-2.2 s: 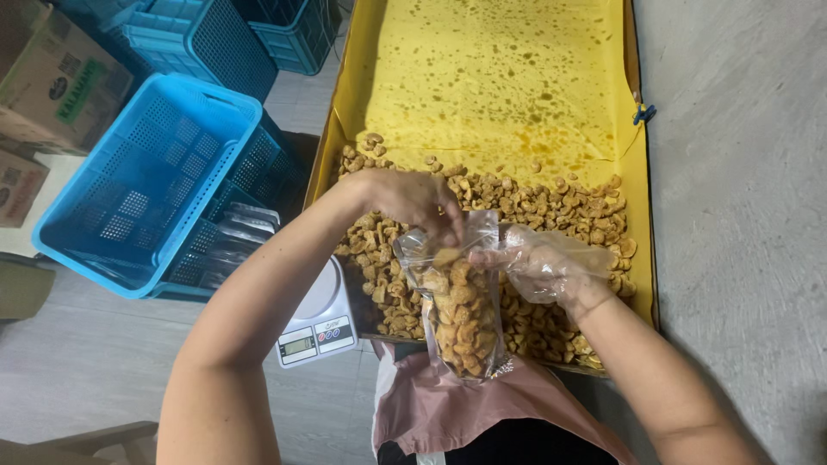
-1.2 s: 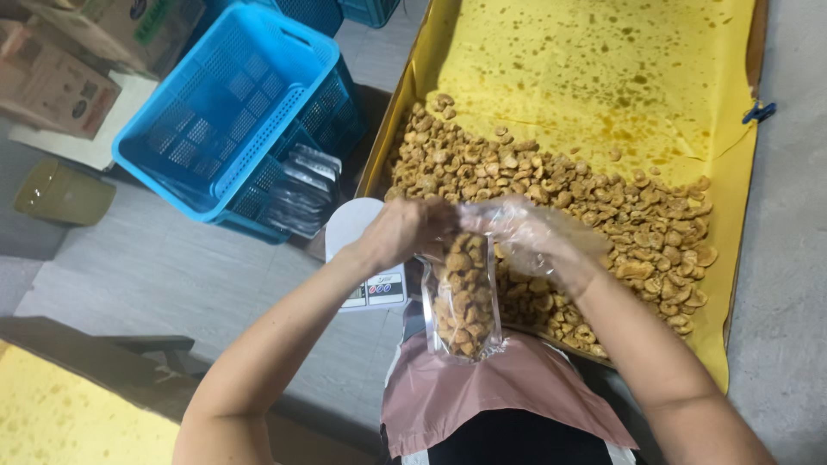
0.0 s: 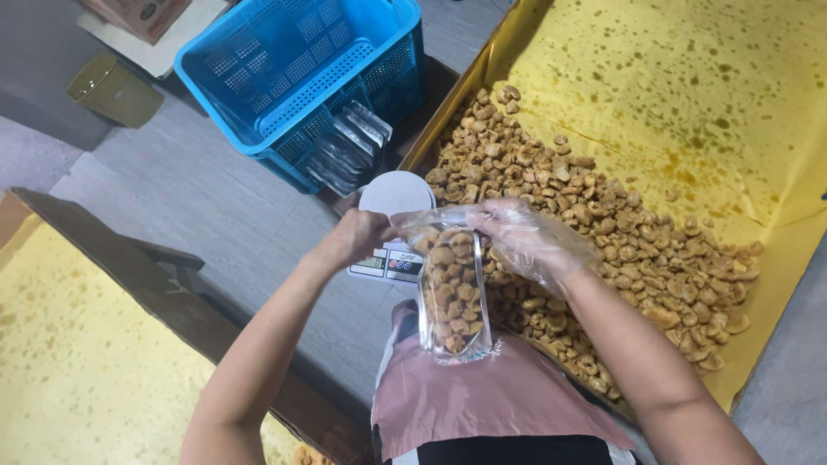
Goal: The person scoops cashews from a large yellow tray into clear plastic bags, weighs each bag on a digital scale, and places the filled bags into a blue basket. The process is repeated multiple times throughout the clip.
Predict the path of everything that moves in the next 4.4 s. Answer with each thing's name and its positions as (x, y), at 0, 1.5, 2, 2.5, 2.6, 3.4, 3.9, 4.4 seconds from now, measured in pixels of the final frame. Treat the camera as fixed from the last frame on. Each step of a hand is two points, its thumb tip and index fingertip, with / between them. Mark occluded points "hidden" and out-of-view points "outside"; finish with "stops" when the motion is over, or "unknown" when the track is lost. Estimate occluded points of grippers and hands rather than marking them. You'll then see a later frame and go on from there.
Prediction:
clear plastic bag of cashews: (452, 283) (290, 194) (271, 150) (271, 150) (271, 150) hidden hidden hidden
clear and silver plastic pouch: hidden hidden hidden (353, 217) (344, 219) outside outside outside
left hand: (404, 236)/(390, 238) (311, 208)/(313, 191) (326, 221)/(329, 239) (357, 219)/(359, 226) (345, 219)/(351, 225) (281, 461)/outside outside outside
right hand: (470, 221)/(469, 222) (308, 168)/(309, 166) (347, 144)/(348, 140) (373, 175)/(372, 173) (372, 180)/(370, 179) outside outside outside

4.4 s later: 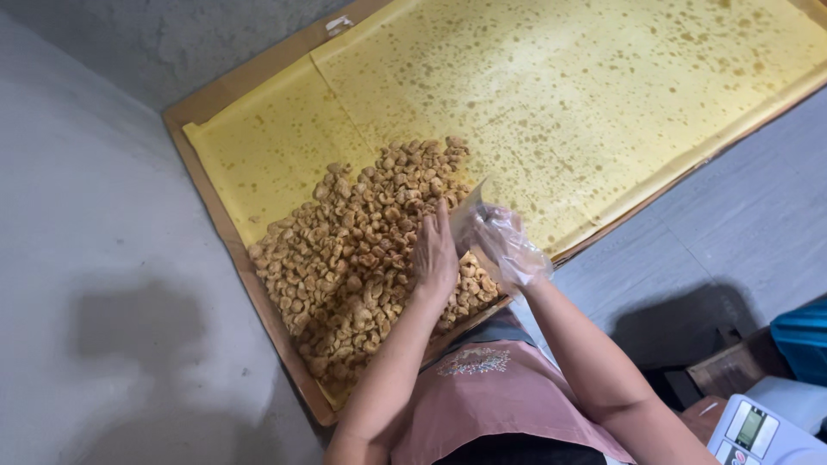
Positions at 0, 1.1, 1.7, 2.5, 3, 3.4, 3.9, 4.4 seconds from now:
clear and silver plastic pouch: (468, 220) (442, 214) (443, 219) (435, 223) (439, 219) (442, 219) (453, 218) (494, 200)
left hand: (440, 241)/(438, 203) (356, 238)/(368, 206) (382, 226)/(379, 212) (386, 202)/(387, 195) (391, 200)/(386, 193) (399, 199)/(394, 198) (406, 200)/(410, 203) (410, 206)/(413, 206)
right hand: (480, 231)/(480, 213) (514, 206)/(503, 196) (509, 210)/(495, 204) (483, 236)/(476, 235) (484, 239)/(476, 234) (484, 241)/(476, 234) (502, 245)/(494, 234) (508, 198)/(508, 198)

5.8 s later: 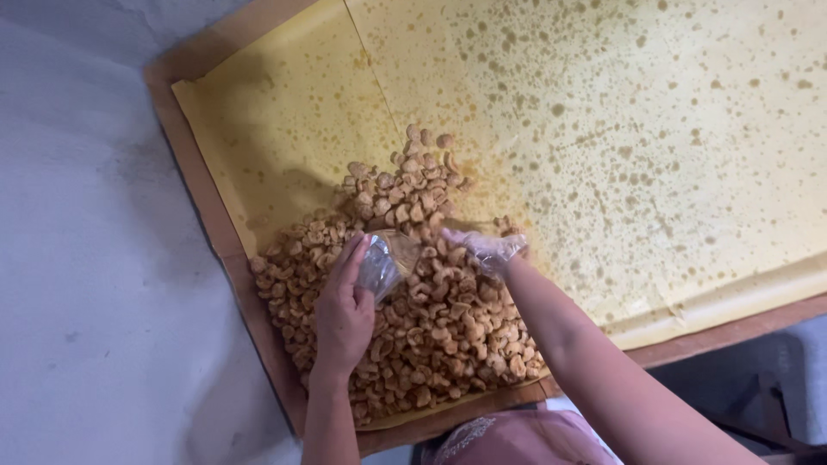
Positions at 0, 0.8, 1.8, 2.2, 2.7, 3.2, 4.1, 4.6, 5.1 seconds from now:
clear and silver plastic pouch: (384, 264) (469, 333) (416, 358) (356, 317) (359, 323) (395, 355) (448, 355) (424, 315) (406, 321)
left hand: (357, 289)/(365, 236) (488, 359)/(445, 301) (409, 371)/(394, 315) (352, 346)/(334, 299) (344, 362)/(334, 303) (391, 385)/(380, 322) (444, 370)/(429, 314) (440, 320)/(421, 275) (392, 344)/(390, 284)
right hand: (446, 227)/(450, 230) (575, 355)/(525, 281) (529, 226)/(514, 209) (431, 154)/(437, 139) (435, 247)/(438, 239) (503, 269)/(460, 270) (484, 359)/(478, 330) (471, 322)/(468, 283) (510, 224)/(512, 218)

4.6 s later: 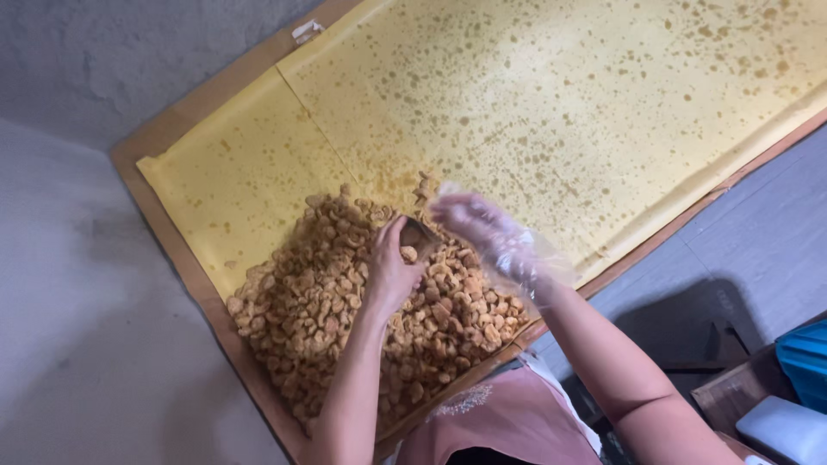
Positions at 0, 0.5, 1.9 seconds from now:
clear and silver plastic pouch: (416, 242) (402, 244) (433, 263)
left hand: (430, 246)/(407, 206) (395, 264)/(384, 218) (436, 276)/(428, 235)
right hand: (455, 213)/(446, 195) (468, 190)/(470, 190) (471, 270)/(435, 265)

